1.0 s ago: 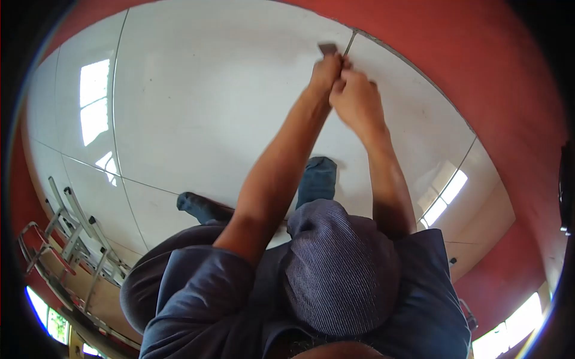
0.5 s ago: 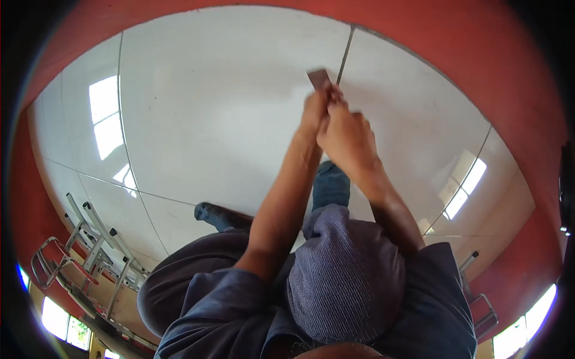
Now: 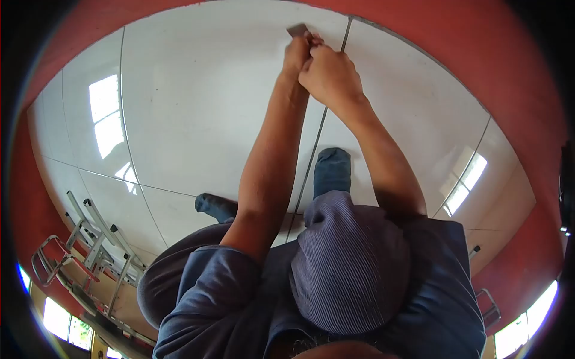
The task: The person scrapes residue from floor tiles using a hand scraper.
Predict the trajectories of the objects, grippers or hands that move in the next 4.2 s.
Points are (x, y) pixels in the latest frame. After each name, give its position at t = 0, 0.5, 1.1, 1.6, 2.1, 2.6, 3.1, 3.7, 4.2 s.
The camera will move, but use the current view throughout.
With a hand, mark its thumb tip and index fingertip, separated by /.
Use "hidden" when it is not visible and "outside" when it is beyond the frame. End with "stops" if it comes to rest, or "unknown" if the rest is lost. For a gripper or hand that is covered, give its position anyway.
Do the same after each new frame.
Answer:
metal hand scraper: (301, 35) (308, 87) (287, 93) (256, 85) (285, 114) (284, 85) (311, 96) (329, 76) (325, 36)
left hand: (308, 34)/(312, 38) (311, 81)/(318, 87) (295, 85)/(303, 92) (271, 83)/(277, 91) (296, 107)/(304, 112) (305, 89)/(314, 96) (322, 91)/(332, 96) (342, 71)/(351, 76) (343, 36)/(355, 41)
right hand: (314, 67)/(318, 65) (314, 117)/(316, 99) (301, 124)/(305, 116) (275, 113)/(280, 109) (294, 138)/(296, 133) (306, 123)/(311, 123) (325, 125)/(328, 122) (340, 104)/(341, 102) (345, 63)/(349, 65)

